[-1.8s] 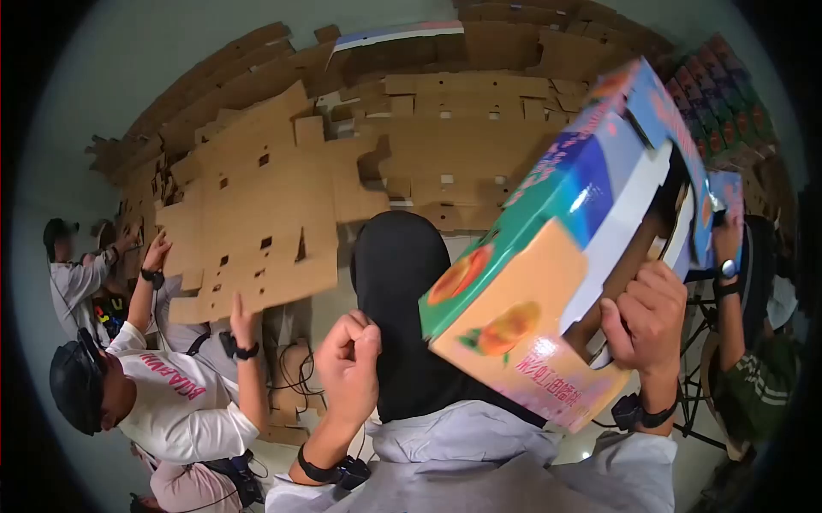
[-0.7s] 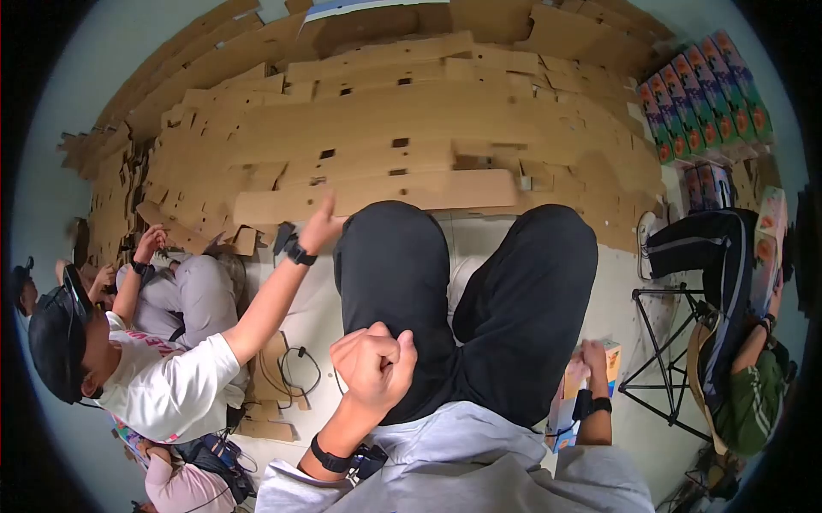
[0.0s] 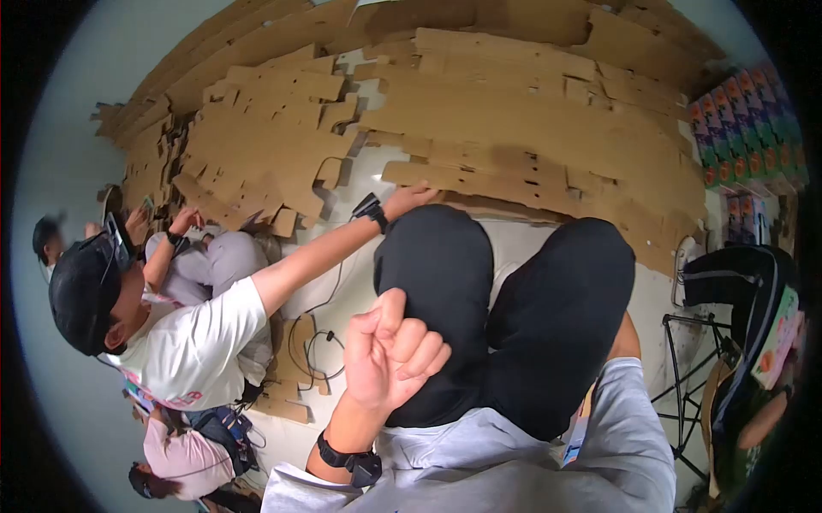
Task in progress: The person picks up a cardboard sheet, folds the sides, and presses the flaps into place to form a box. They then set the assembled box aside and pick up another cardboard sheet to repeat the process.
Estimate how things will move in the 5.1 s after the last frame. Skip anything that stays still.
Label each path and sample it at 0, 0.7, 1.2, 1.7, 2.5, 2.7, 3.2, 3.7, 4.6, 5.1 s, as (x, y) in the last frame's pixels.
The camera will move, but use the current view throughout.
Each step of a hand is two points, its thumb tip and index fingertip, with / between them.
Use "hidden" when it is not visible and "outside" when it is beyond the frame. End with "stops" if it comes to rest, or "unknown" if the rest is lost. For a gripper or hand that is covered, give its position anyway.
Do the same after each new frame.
die-cut cardboard fruit box sheet: (501, 139) (501, 139) (506, 95) (552, 149) (554, 176) (554, 163) (570, 134) (494, 159) (500, 182) (520, 187)
left hand: (377, 305)/(381, 339) (399, 288)/(411, 323) (444, 277)/(424, 298) (420, 257)/(408, 288) (384, 230)/(457, 250) (472, 240)/(486, 254) (456, 259)/(454, 262) (355, 341)/(359, 332) (384, 346)/(381, 338) (348, 337)/(346, 340)
right hand: (572, 243)/(564, 252) (581, 223)/(575, 231) (676, 161)/(673, 164) (662, 317)/(650, 323) (451, 325)/(432, 343) (468, 310)/(448, 327) (695, 264)/(701, 242) (669, 182)/(660, 161) (639, 184)/(653, 185) (645, 307)/(668, 296)

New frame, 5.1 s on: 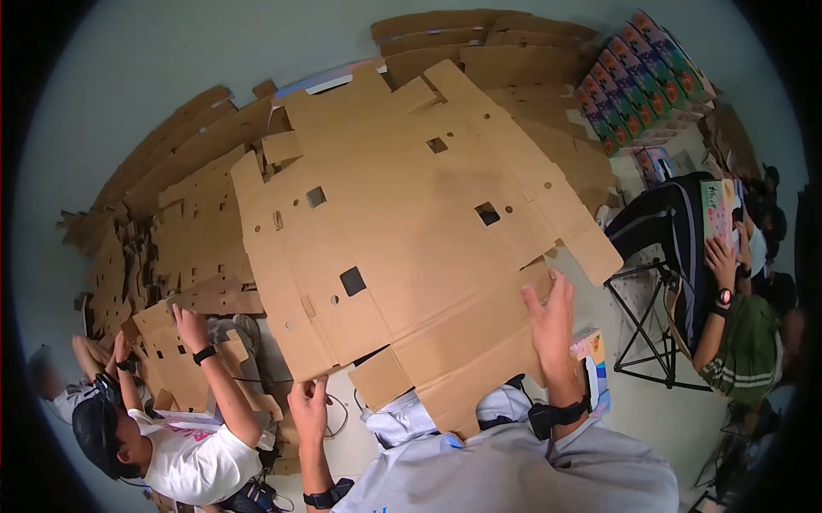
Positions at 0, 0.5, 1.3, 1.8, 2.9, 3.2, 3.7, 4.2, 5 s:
die-cut cardboard fruit box sheet: (405, 237) (399, 221) (442, 223) (417, 232) (412, 242) (402, 241) (387, 241) (394, 242) (407, 233)
left hand: (322, 376)/(321, 379) (328, 380)/(291, 369) (370, 327)/(382, 308) (381, 379)/(384, 350) (383, 351)/(388, 325) (397, 363)/(400, 323) (309, 366)/(300, 348) (321, 420)/(341, 381) (416, 368)/(415, 355)
right hand: (530, 288)/(552, 272) (513, 294)/(522, 297) (514, 338)/(524, 340) (479, 346)/(503, 346) (542, 333)/(547, 328) (469, 352)/(494, 346) (483, 295)/(511, 243) (482, 291)/(504, 250) (474, 295)/(497, 247)

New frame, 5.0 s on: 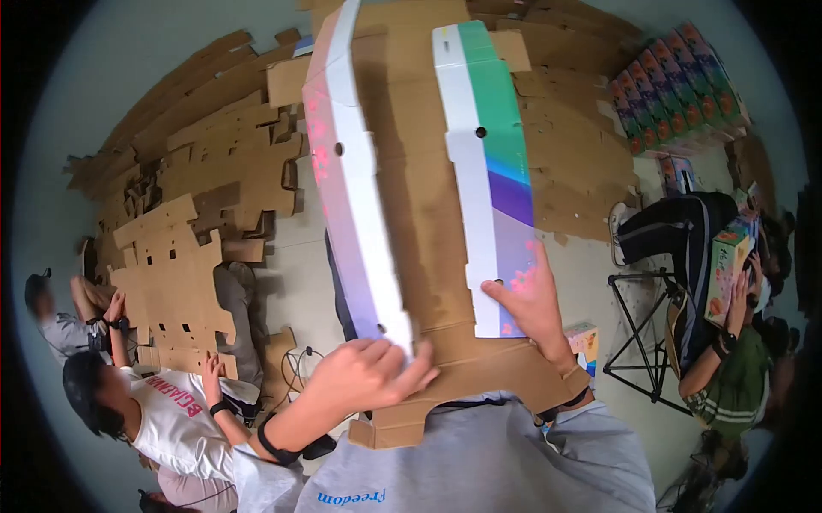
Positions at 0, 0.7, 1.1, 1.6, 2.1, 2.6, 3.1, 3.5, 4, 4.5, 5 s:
die-cut cardboard fruit box sheet: (421, 212) (420, 210) (425, 205) (431, 200) (426, 197) (436, 188) (437, 204) (455, 245) (436, 257) (427, 265) (425, 265)
left hand: (413, 361)/(414, 349) (405, 377)/(378, 355) (394, 327)/(327, 292) (388, 326)/(329, 287) (354, 317)/(348, 285) (361, 302)/(339, 276) (371, 324)/(384, 291) (441, 365)/(442, 348) (434, 362)/(425, 359) (392, 198)/(378, 162) (389, 191)/(377, 187)
right hand: (484, 287)/(515, 238) (491, 286)/(507, 236) (553, 260)/(533, 244) (541, 286)/(534, 255) (534, 284)/(530, 264) (541, 277)/(537, 255) (516, 288)/(533, 253) (480, 355)/(488, 329) (459, 355)/(464, 349) (462, 199)/(479, 150) (472, 189)/(486, 175)

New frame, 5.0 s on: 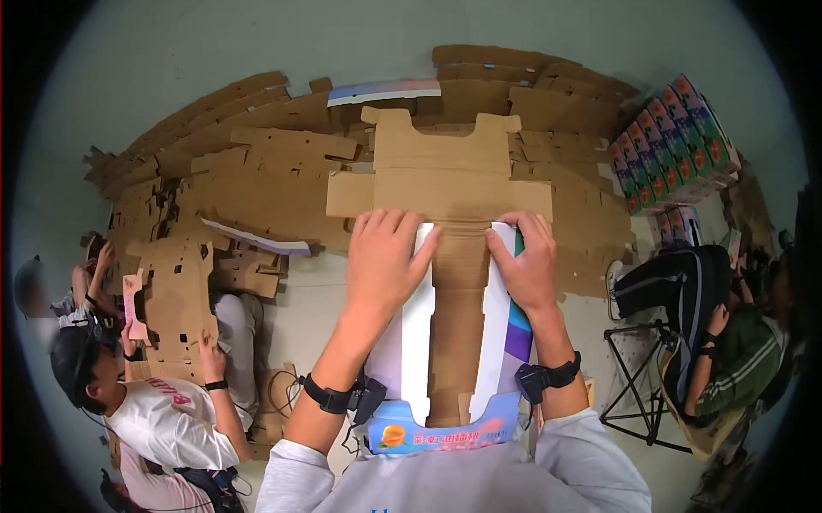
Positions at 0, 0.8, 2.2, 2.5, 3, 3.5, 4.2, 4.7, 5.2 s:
die-cut cardboard fruit box sheet: (452, 295) (452, 300) (449, 334) (448, 338) (451, 336) (456, 337) (449, 332) stops
left hand: (429, 230)/(419, 226) (375, 164)/(388, 161) (377, 240)/(387, 214) (377, 241)/(397, 229) (378, 228)/(396, 212) (389, 225)/(397, 214) (383, 322)/(364, 264) (373, 292)/(368, 257) (389, 318)/(377, 308)
right hand: (494, 234)/(505, 224) (520, 190)/(514, 171) (545, 249)/(548, 233) (540, 245)/(543, 237) (561, 243)/(551, 244) (548, 248)/(538, 246) (554, 251)/(542, 249) stops

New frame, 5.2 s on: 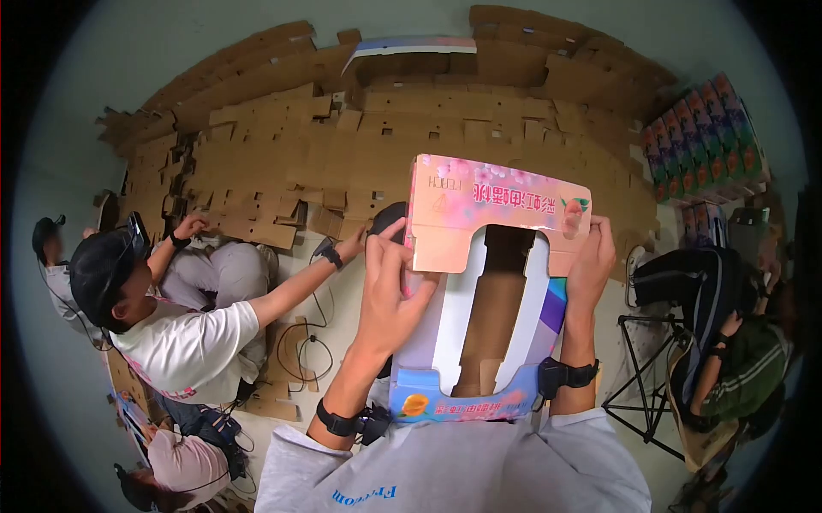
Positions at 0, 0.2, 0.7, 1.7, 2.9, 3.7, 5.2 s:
die-cut cardboard fruit box sheet: (488, 292) (500, 294) (500, 283) (544, 276) (536, 280) (550, 392) (559, 389)
left hand: (425, 272)/(414, 260) (426, 262)/(416, 254) (432, 267)/(415, 258) (489, 239)/(500, 174) (429, 284)/(453, 276) (395, 304)/(403, 299) (395, 334)/(406, 329)
right hand: (595, 228)/(582, 223) (596, 227)/(583, 224) (597, 228)/(585, 223) (542, 266)/(591, 218) (588, 266)/(618, 240) (542, 383)/(533, 382) (554, 362)/(554, 365)

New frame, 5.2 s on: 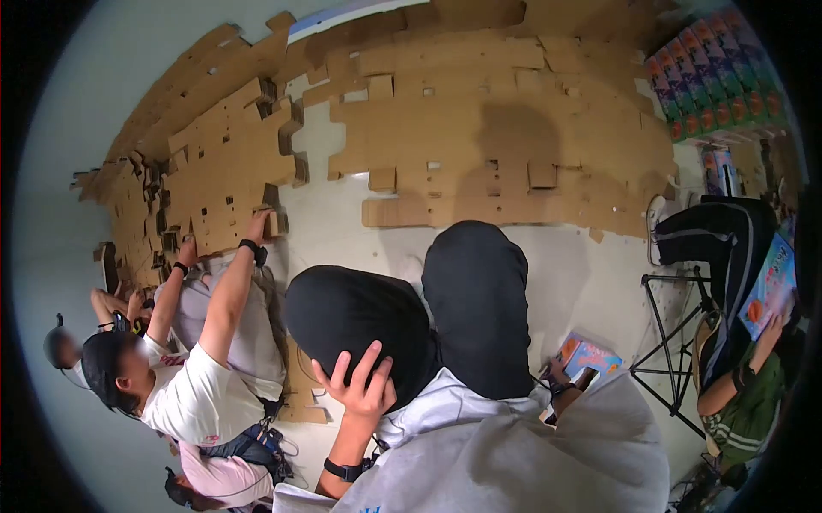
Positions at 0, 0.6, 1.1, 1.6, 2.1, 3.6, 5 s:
die-cut cardboard fruit box sheet: (581, 372) (618, 291) (623, 293) (623, 293) (623, 293) (623, 293) hidden
die-cut cardboard fruit box sheet: (488, 147) (488, 147) (483, 141) (461, 152) (428, 173) (498, 188) (468, 286)
left hand: (374, 372)/(386, 364) (384, 367)/(389, 364) (384, 372)/(390, 371) (400, 366)/(404, 364) (387, 368)/(390, 367) (405, 349)/(409, 338) (295, 362)/(293, 351)
right hand: (577, 334)/(577, 336) (577, 246)/(576, 246) (547, 204)/(548, 206) (561, 159)/(567, 169) (537, 210)/(542, 212) (590, 354)/(581, 288) (574, 398)/(586, 358)

